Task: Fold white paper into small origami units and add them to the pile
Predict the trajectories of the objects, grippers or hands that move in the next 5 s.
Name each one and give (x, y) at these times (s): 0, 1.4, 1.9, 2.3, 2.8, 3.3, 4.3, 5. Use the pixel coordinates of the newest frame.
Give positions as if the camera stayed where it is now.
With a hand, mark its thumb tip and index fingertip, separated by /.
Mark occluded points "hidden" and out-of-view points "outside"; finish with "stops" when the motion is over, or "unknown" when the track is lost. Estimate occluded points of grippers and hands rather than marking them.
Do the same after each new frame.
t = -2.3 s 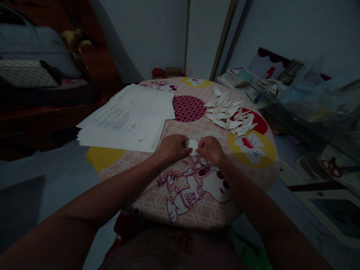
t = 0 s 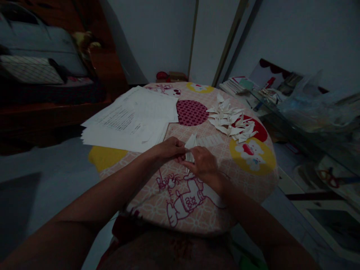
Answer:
white folded origami paper: (191, 149) (197, 154) (198, 153) (198, 153) (199, 151) (198, 155) stops
left hand: (191, 152)/(185, 156) (193, 159)/(197, 157) (194, 159)/(197, 158) (195, 159)/(196, 157) (195, 158)/(192, 158) (195, 154)/(193, 155) (194, 154)/(195, 152) (194, 155)/(197, 152)
right hand: (183, 161)/(188, 156) (198, 162)/(199, 164) (197, 162)/(198, 164) (200, 159)/(198, 164) (200, 158)/(199, 164) (201, 159)/(201, 165) (200, 158)/(197, 155) (201, 158)/(197, 153)

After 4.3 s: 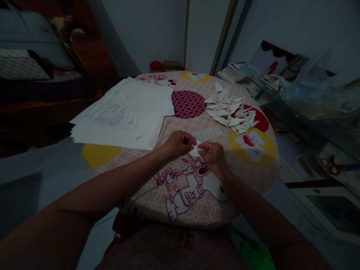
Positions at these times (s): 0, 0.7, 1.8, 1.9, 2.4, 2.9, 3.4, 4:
left hand: (192, 148)/(194, 146) (193, 148)/(195, 145) (193, 149)/(195, 144) (193, 149)/(195, 144) (191, 148)/(195, 145) (182, 145)/(194, 144) (189, 155)/(197, 147) (194, 141)/(192, 145)
right hand: (199, 151)/(196, 149) (200, 151)/(196, 146) (206, 153)/(201, 147) (210, 155)/(205, 148) (198, 151)/(195, 147) (198, 151)/(195, 147) (200, 156)/(198, 156) (204, 144)/(199, 143)

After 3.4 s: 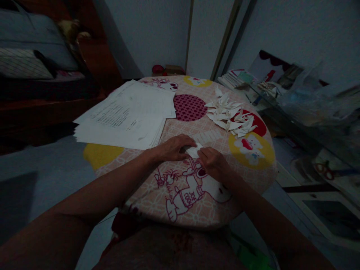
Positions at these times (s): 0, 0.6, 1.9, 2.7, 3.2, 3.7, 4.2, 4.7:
left hand: (189, 157)/(197, 149) (194, 143)/(192, 147) (191, 151)/(190, 154) (189, 150)/(187, 153) (191, 152)/(189, 150) (191, 151)/(189, 150) (186, 151)/(187, 148) (188, 150)/(193, 141)
right hand: (200, 158)/(198, 158) (204, 146)/(199, 145) (198, 154)/(199, 158) (198, 152)/(198, 154) (197, 152)/(199, 154) (207, 154)/(206, 155) (199, 153)/(200, 153) (199, 152)/(199, 145)

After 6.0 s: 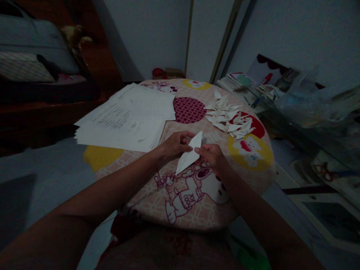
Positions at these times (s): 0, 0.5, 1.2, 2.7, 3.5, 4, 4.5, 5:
left hand: (194, 151)/(196, 140) (193, 154)/(206, 150) (192, 160)/(193, 156) (188, 157)/(185, 160) (187, 156)/(185, 158) (188, 158)/(192, 161) (189, 162)/(189, 162) (180, 154)/(182, 158)
right hand: (193, 150)/(194, 154) (202, 161)/(195, 157) (197, 161)/(197, 165) (196, 158)/(197, 161) (196, 156)/(197, 158) (197, 156)/(197, 158) (203, 157)/(202, 158) (203, 158)/(202, 158)

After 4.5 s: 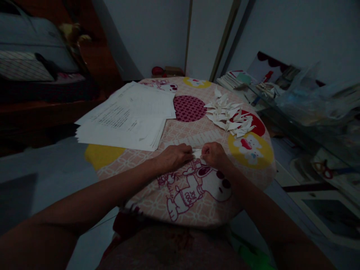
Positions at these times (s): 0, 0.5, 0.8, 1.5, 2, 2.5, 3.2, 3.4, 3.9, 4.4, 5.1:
white folded origami paper: (197, 153) (193, 153) (196, 154) (197, 124) (195, 131) (197, 131) (195, 134) (195, 134) (195, 135) (195, 131) (196, 131)
left hand: (189, 160)/(190, 160) (180, 152)/(183, 156) (193, 151)/(192, 150) (198, 123)/(193, 126) (198, 130)/(189, 134) (199, 131)/(191, 135) (198, 133)/(190, 135) (197, 133)/(190, 135) (197, 134)/(191, 136) (199, 131)/(190, 135) (198, 131)/(192, 135)
right hand: (204, 156)/(202, 157) (204, 156)/(202, 156) (203, 157)/(202, 157) (198, 123)/(200, 130) (195, 131)/(199, 136) (197, 130)/(201, 138) (197, 131)/(199, 140) (197, 131)/(198, 140) (197, 131)/(198, 139) (199, 129)/(200, 133) (199, 130)/(201, 133)

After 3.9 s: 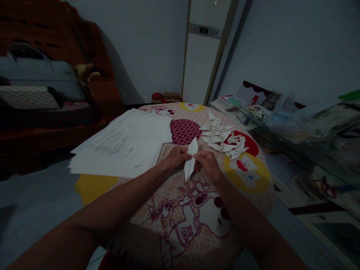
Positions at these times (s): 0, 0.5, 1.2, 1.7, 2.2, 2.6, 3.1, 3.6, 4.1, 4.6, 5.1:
white folded origami paper: (191, 158) (192, 154) (192, 154) (192, 154) stops
left hand: (193, 157)/(188, 159) (195, 155)/(187, 158) (194, 154)/(189, 158) (194, 154)/(187, 158) (194, 152)/(190, 155) (194, 151)/(191, 146) (193, 152)/(190, 149) (193, 153)/(190, 149) (194, 154)/(190, 150) (193, 153)/(192, 150) (195, 150)/(194, 146)
right hand: (193, 154)/(195, 162) (195, 153)/(196, 156) (195, 153)/(197, 156) (194, 153)/(195, 157) (196, 153)/(196, 156) (197, 152)/(198, 156) (198, 152)/(198, 156) (198, 152)/(198, 156) (198, 152)/(198, 156) (199, 151)/(198, 156) (199, 151)/(200, 153)

